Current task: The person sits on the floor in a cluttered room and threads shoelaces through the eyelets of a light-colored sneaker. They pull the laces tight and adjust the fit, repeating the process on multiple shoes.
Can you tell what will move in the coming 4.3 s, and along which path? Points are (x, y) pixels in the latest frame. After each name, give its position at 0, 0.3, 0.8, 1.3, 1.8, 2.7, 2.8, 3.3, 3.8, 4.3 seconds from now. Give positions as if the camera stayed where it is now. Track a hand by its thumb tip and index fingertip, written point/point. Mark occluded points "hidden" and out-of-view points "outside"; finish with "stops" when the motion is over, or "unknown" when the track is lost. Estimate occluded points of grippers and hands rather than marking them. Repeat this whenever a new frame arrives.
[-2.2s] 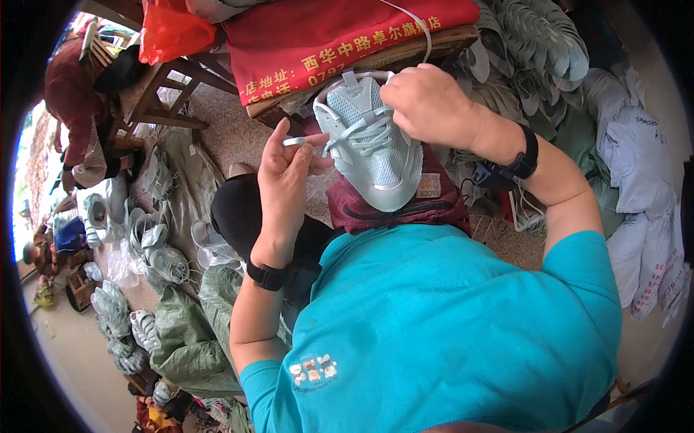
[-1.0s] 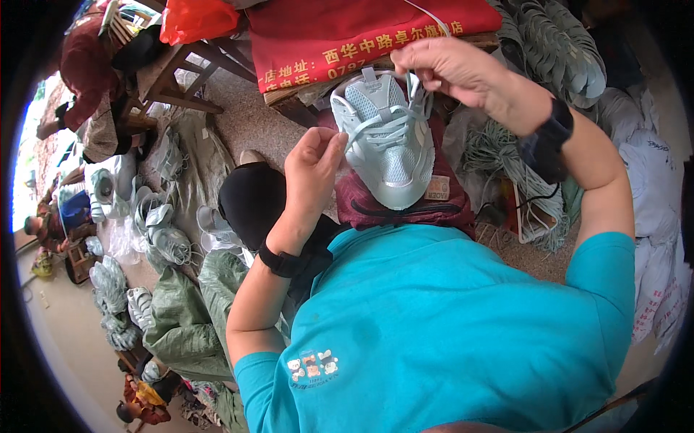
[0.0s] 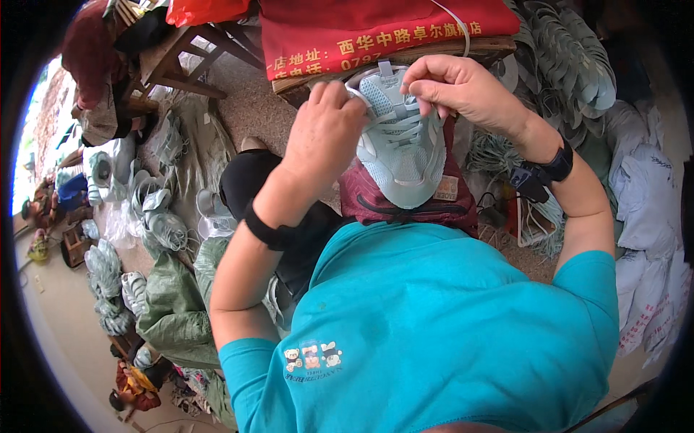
pale mint shoelace: (395, 127) (388, 124) (390, 124) (390, 127) (376, 127) (389, 110) (392, 108) (392, 114) (391, 115) (386, 122)
left hand: (361, 120)/(357, 114) (350, 118)/(358, 102) (353, 129)/(359, 115) (367, 115)/(364, 111) (328, 25)/(347, 31) (271, 81)/(291, 79) (281, 90)/(298, 90) (331, 108)/(340, 111) (339, 110)/(342, 116) (351, 111)/(342, 111)
right hand: (415, 88)/(402, 88) (414, 77)/(400, 75) (418, 85)/(407, 82) (410, 99)/(400, 98) (377, 87)/(365, 83) (473, 30)/(461, 16) (478, 39)/(470, 24) (452, 84)/(454, 83) (433, 96)/(439, 96) (424, 101)/(418, 92)

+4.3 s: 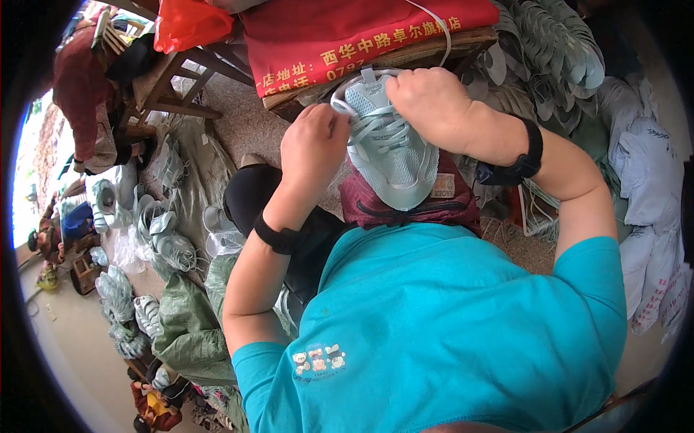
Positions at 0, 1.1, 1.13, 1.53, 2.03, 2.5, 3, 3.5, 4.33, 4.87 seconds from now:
pale mint sneaker upper: (389, 143) (394, 141) (393, 141) (405, 204) stops
pale mint shoelace: (378, 126) (393, 121) (392, 121) (351, 144) (374, 120) (374, 120) hidden hidden hidden hidden
pale mint sneaker upper: hidden hidden hidden (227, 248) (189, 203) (350, 42) (394, 129) (406, 126) (382, 128) (378, 128)
left hand: (344, 118)/(335, 120) (367, 102)/(363, 100) (363, 105)/(360, 102) (182, 217)/(187, 212) (219, 206)/(211, 191) (323, 190)/(318, 161) (361, 101)/(339, 67) (385, 91)/(374, 53) (350, 97)/(326, 71) (354, 105)/(329, 78)
right hand: (414, 101)/(407, 94) (414, 93)/(423, 87) (412, 92)/(423, 86) (365, 132)/(371, 128) (321, 188)/(322, 201) (413, 66)/(387, 44) (422, 179)/(410, 148) (392, 61)/(390, 43) (495, 156)/(501, 147) (510, 151)/(515, 150)

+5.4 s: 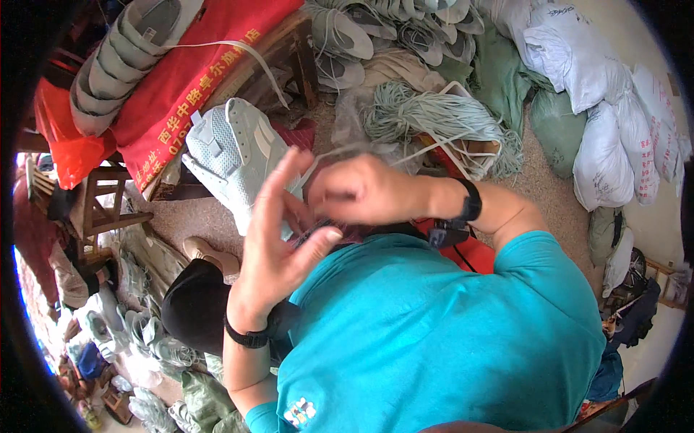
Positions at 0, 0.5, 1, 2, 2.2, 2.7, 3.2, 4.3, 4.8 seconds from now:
pale mint sneaker upper: (241, 157) (241, 157) (241, 157) (240, 169) (238, 168) (235, 170) (233, 181) (226, 183) (226, 183)
pale mint shoelace: (385, 162) (298, 163) (252, 190) (255, 162) (249, 167) (249, 161) (215, 179) (259, 155) (249, 160)
left hand: (329, 224)/(297, 160) (235, 262)/(246, 264) (264, 201)/(261, 209) (261, 186)/(241, 168) (262, 182)/(240, 168) (248, 173)/(240, 170) (165, 236)/(161, 231) (141, 241)/(144, 224) (200, 182)/(208, 173)
right hand: (322, 202)/(320, 196) (386, 65)/(389, 60) (253, 190)/(243, 190) (259, 163)/(256, 159) (255, 163)/(251, 161) (250, 160)/(249, 154) (266, 153)/(263, 141) (435, 90)/(439, 96) (294, 108)/(286, 95)

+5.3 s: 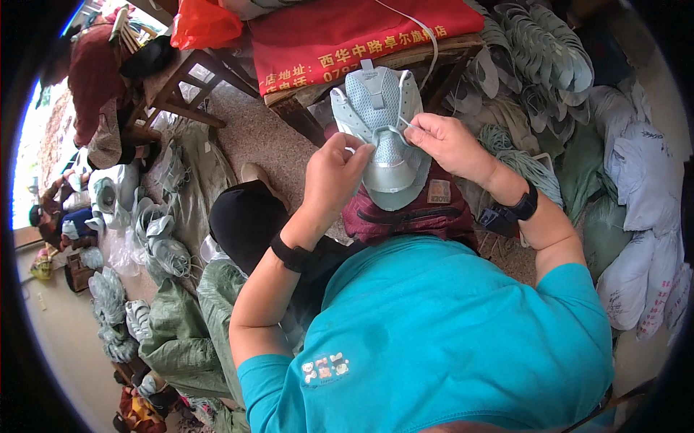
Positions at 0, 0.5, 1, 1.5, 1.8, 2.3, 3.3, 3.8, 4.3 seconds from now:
pale mint shoelace: (386, 129) (385, 129) (386, 128) (385, 127) (386, 130) (389, 129) (375, 123) (372, 125) (431, 153)
left hand: (367, 150)/(360, 152) (359, 143)/(361, 149) (362, 138)/(355, 143) (357, 138)/(354, 132) (348, 139)/(357, 122) (360, 135)/(356, 127) (349, 68)/(360, 70) (323, 52)/(334, 45) (426, 217)/(426, 247)
right hand: (410, 133)/(413, 142) (409, 128)/(423, 146) (405, 132)/(419, 132) (406, 129)/(418, 131) (409, 124)/(397, 100) (407, 128)/(404, 110) (367, 64)/(361, 64) (331, 29)/(321, 26) outside

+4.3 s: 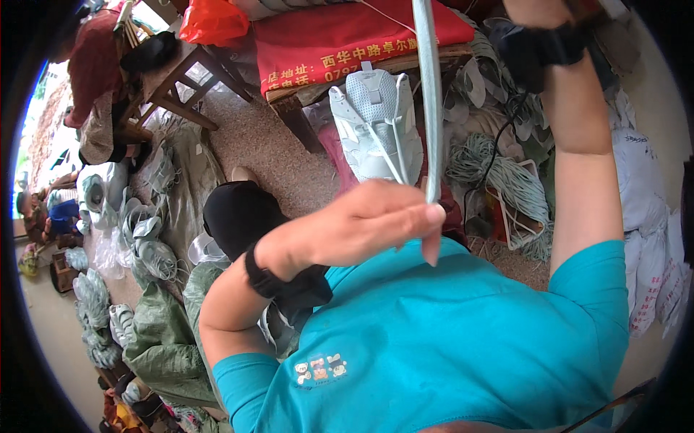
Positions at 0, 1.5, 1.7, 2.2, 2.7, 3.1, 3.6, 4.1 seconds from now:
pale mint shoelace: (432, 141) (318, 100) (351, 119) (369, 124) (380, 117) (384, 120) (360, 124) (357, 123)
left hand: (429, 196)/(427, 231) (162, 139)/(161, 143) (136, 183)/(137, 183) (169, 155)/(178, 145) (323, 99)/(331, 91) (358, 125)/(352, 119) (269, 155)/(270, 147) (157, 191)/(157, 190)
right hand: outside (419, 62)/(412, 69) (455, 60)/(447, 59) (516, 143)/(516, 147) (420, 108)/(414, 121) (410, 115)/(412, 130) (405, 117)/(412, 112) (417, 115)/(411, 101)

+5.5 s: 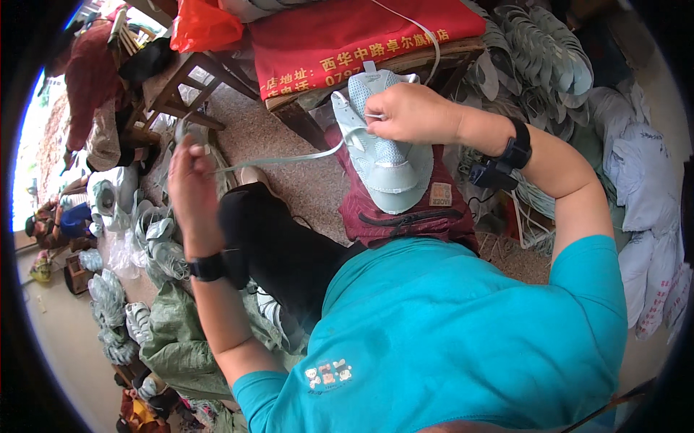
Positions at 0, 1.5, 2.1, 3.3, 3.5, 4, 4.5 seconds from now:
pale mint shoelace: (347, 139) (388, 137) (386, 126) (385, 120) (382, 117) (375, 119) (382, 115)
left hand: (185, 146)/(191, 136) (361, 143)/(354, 139) (358, 126)/(350, 115) (357, 122)/(353, 128) (377, 131)/(361, 127) (306, 104)/(321, 116) (147, 120)/(151, 121)
right hand: (375, 130)/(378, 123) (373, 125)/(359, 124) (376, 25)/(371, 26) (425, 95)/(423, 86) (415, 132)/(410, 121) (422, 107)/(425, 100) (603, 23)/(599, 20)

